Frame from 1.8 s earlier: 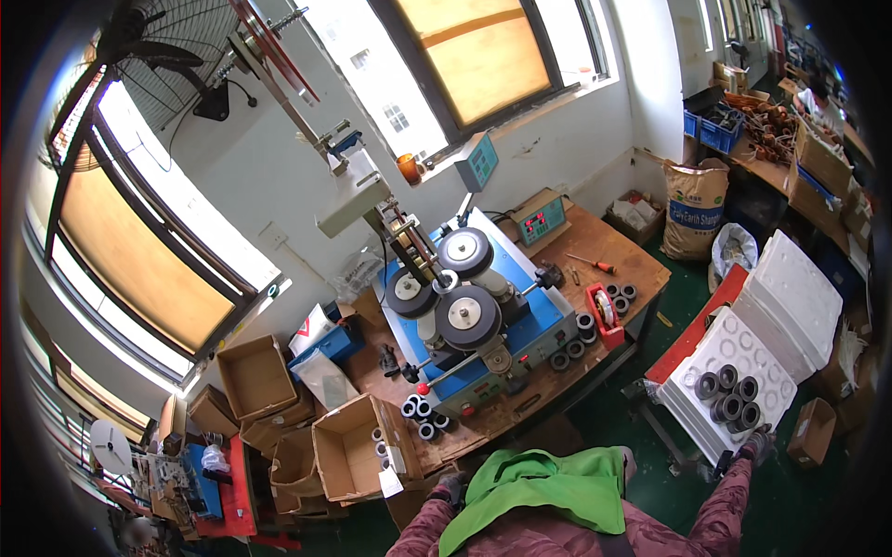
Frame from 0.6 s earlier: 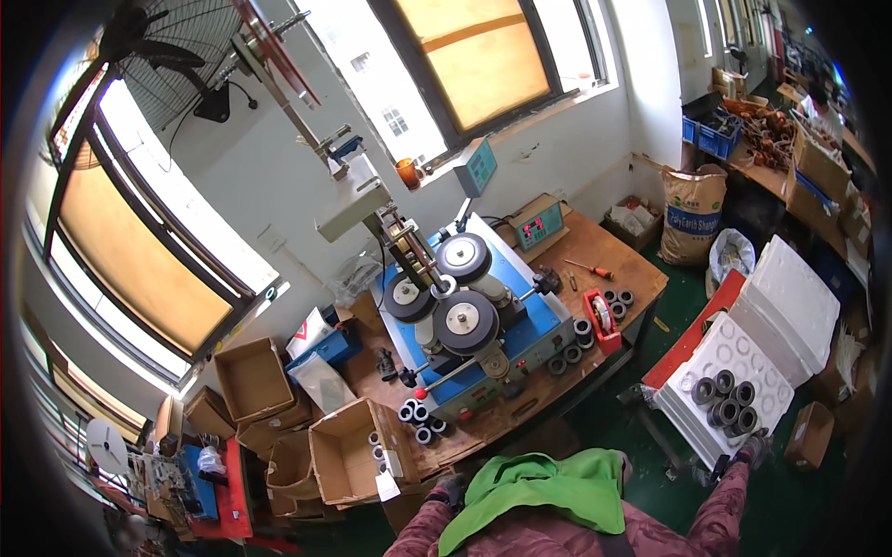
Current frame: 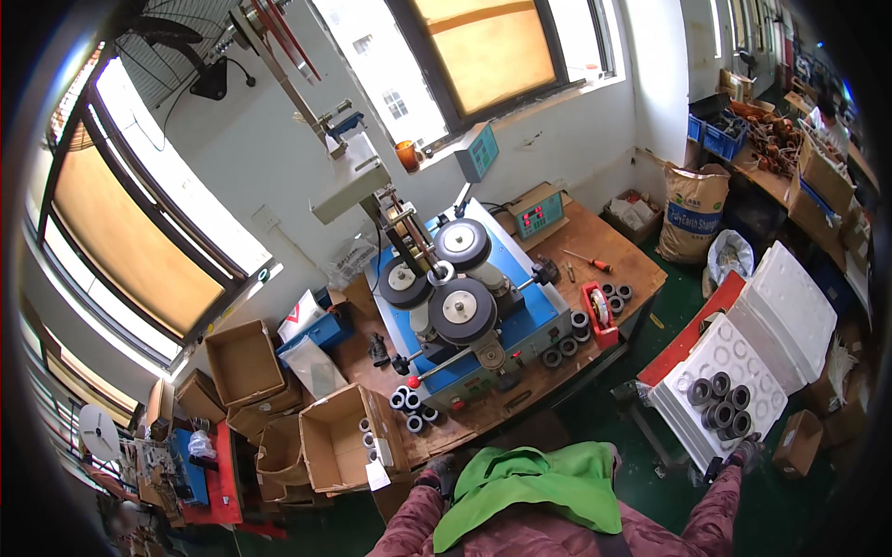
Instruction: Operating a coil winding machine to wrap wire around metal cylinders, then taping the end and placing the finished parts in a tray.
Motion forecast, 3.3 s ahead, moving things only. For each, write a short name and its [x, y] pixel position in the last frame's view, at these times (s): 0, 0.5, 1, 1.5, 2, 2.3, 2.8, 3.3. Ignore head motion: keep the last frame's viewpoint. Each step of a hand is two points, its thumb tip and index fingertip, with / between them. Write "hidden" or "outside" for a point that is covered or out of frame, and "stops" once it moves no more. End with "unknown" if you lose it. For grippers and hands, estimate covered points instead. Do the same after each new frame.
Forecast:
black clamp roller with red-knob lever: [461, 311] [461, 311] [461, 311] [461, 311] [461, 311] [465, 320] [417, 344] [420, 346]
left hand: [455, 470]/[452, 463] [446, 400]/[467, 398] [450, 407]/[466, 401] [444, 417]/[461, 409] [428, 379]/[406, 375] [441, 390]/[431, 391] [496, 388]/[501, 377] [443, 285]/[447, 284]
right hand: [759, 432]/[760, 449] [737, 519]/[732, 528] [661, 406]/[658, 408] [599, 360]/[596, 353] [521, 299]/[521, 299] [458, 290]/[460, 295] [451, 287]/[450, 299] [438, 271]/[439, 266]

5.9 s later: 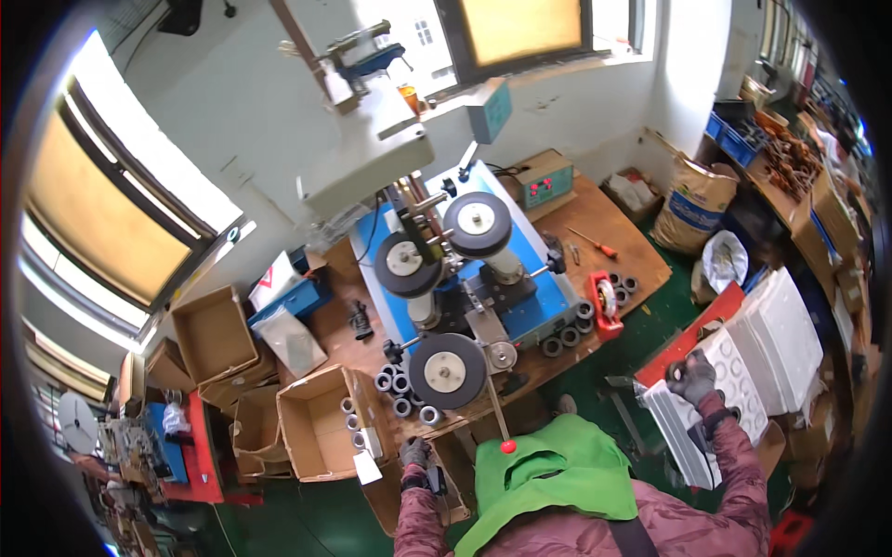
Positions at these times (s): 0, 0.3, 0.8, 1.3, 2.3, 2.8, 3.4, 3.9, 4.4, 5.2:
dark metal ring core: [677, 373] [502, 320] [449, 269] [438, 270] [441, 265] stops
black clamp roller with red-knob lever: [446, 370] [446, 370] [446, 370] [446, 370] [446, 370] [468, 315] stops
left hand: [419, 437]/[419, 435] [412, 478]/[406, 474] [392, 491]/[391, 487] [431, 308]/[438, 300] [462, 425]/[476, 427] [418, 392]/[418, 373] [412, 362]/[410, 362] [409, 360]/[397, 350] [385, 385]/[377, 377] [456, 313]/[453, 307]
right hand: [670, 385]/[683, 364] [507, 342]/[501, 302] [454, 293]/[451, 251] [447, 287]/[441, 245] [464, 265]/[441, 256] [465, 270]/[444, 258] [556, 255]/[548, 234] [495, 177]/[488, 162] [420, 167]/[419, 158] [501, 346]/[498, 339]

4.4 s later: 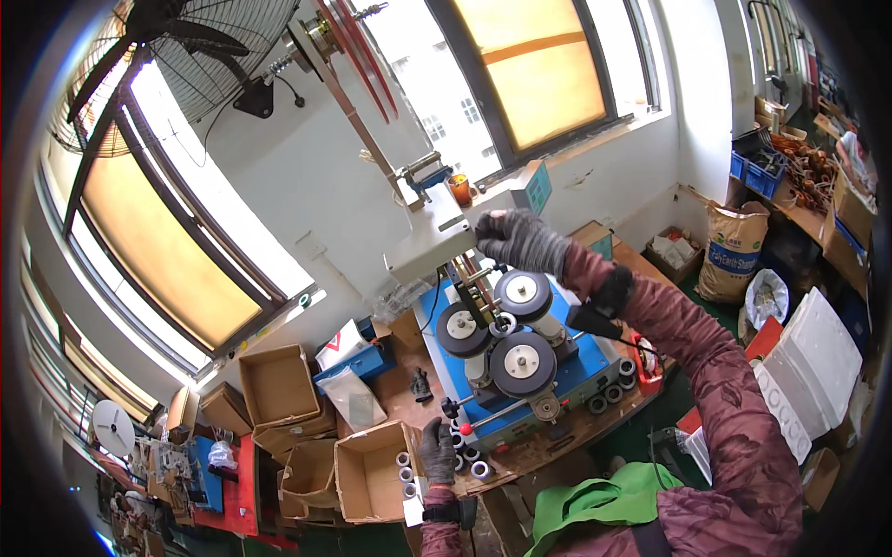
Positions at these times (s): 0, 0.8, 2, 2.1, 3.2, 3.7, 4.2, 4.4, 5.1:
left hand: [448, 427]/[441, 420] [512, 366]/[509, 362] [491, 342]/[485, 337] [491, 343]/[485, 338] [563, 483]/[561, 488] [540, 506]/[539, 511] outside [506, 555]/[509, 554] [512, 517]/[511, 518]
right hand: [479, 248]/[478, 241] [550, 396]/[548, 390] [487, 319]/[488, 323] [488, 320]/[488, 324] [485, 321]/[480, 311] [511, 311]/[508, 303] [502, 313]/[497, 304] [504, 317]/[502, 308] [500, 319]/[497, 311]

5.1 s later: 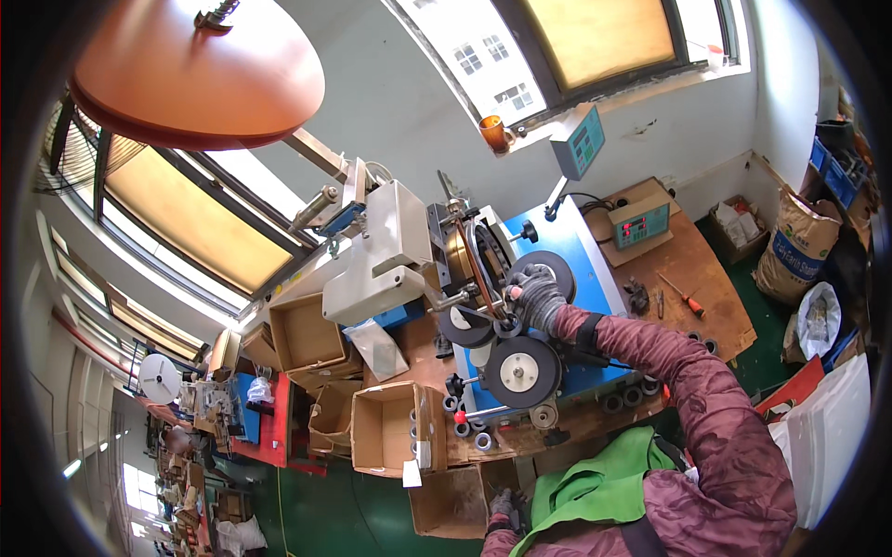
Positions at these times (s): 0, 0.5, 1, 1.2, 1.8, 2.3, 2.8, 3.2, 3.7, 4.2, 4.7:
silver film-wrapped ring core: [484, 441] [484, 441] [484, 441] [484, 441] [484, 441] [484, 441] [454, 440] [435, 474] outside outside [337, 534]
small dark snips: hidden hidden hidden hidden hidden [568, 451] [572, 489] [526, 460] [494, 530] [435, 515] [398, 501]
left hand: [508, 489]/[508, 488] [506, 502]/[510, 501] [504, 505]/[508, 506] [507, 506]/[512, 507] [498, 501]/[502, 496] [552, 480]/[554, 475] [498, 448]/[499, 438] [483, 473]/[490, 463] [474, 537]/[465, 520] [438, 554]/[434, 534] [379, 533]/[387, 522]
right hand: [515, 305]/[513, 296] [515, 309]/[511, 297] [510, 307]/[508, 297] [519, 305]/[517, 294] [543, 328]/[539, 323] [567, 457]/[558, 455] [572, 493]/[568, 491] [524, 467]/[531, 470] outside [434, 526]/[437, 531] [389, 508]/[389, 512]

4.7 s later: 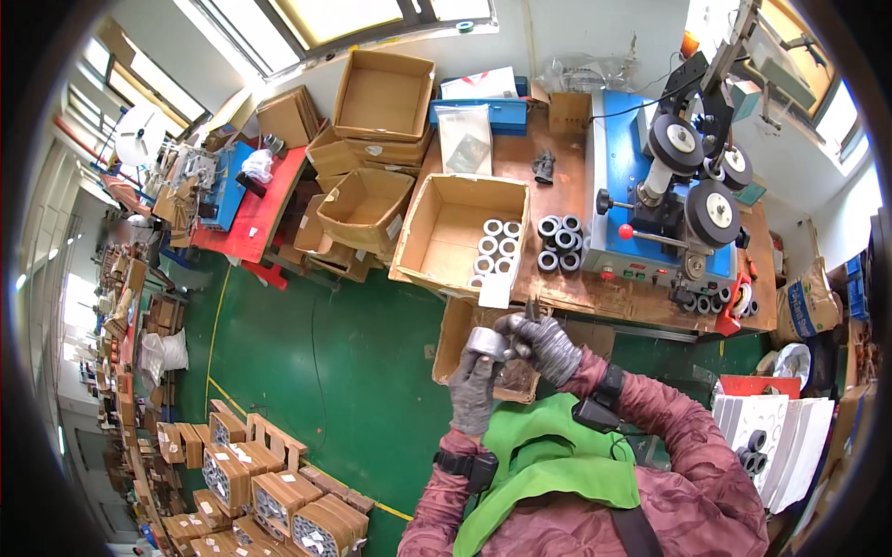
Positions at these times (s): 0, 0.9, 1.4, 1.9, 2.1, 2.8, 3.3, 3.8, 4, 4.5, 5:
silver film-wrapped ring core: [486, 345] [447, 376] [475, 378] [462, 402] [467, 411] [562, 358] [580, 359] [600, 352] [606, 347] [593, 354] [601, 356]
small dark snips: [531, 312] [536, 344] hidden hidden hidden hidden hidden hidden hidden hidden hidden
left hand: [481, 361]/[482, 347] [455, 378]/[447, 372] [472, 378]/[473, 376] [463, 395]/[463, 392] [466, 401]/[466, 400] [557, 350]/[555, 350] [577, 350]/[572, 349] [598, 347]/[592, 347] [605, 343]/[601, 344] [593, 352]/[585, 350] [601, 355]/[593, 352]
right hand: [513, 320]/[500, 330] [537, 347]/[538, 354] [493, 366]/[490, 378] [596, 342]/[595, 340] [633, 332]/[626, 330] [695, 347]/[698, 344] [720, 319]/[727, 328] [720, 338]/[719, 342] [713, 341]/[712, 342] [717, 334]/[708, 342] [687, 354]/[686, 355]

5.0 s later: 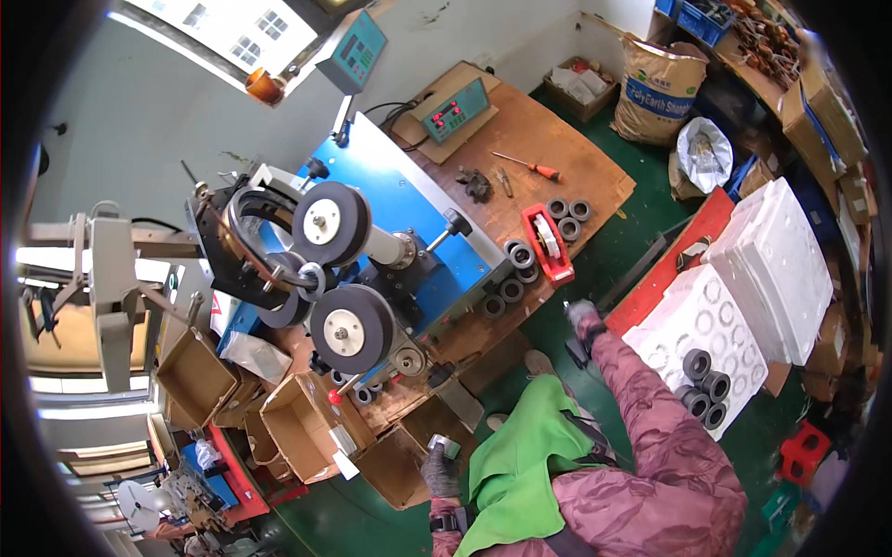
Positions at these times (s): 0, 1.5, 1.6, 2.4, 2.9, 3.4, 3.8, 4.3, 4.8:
silver film-wrapped ring core: [445, 447] [430, 453] [431, 453] [434, 418] [434, 421] [433, 447] [442, 448] [449, 446] [456, 445]
left hand: [443, 449]/[442, 442] [424, 463]/[426, 447] [425, 464]/[426, 447] [446, 444]/[433, 438] [451, 442]/[423, 418] [442, 451]/[431, 439] [451, 451]/[442, 443] [457, 450]/[447, 442] [465, 447]/[457, 441]
right hand: [561, 313]/[561, 313] [436, 449]/[425, 425] [436, 448]/[424, 424] [440, 414]/[433, 396] [443, 421]/[439, 407] [564, 269]/[571, 255] [565, 272]/[573, 264] [560, 277]/[574, 270] [563, 316]/[562, 316]

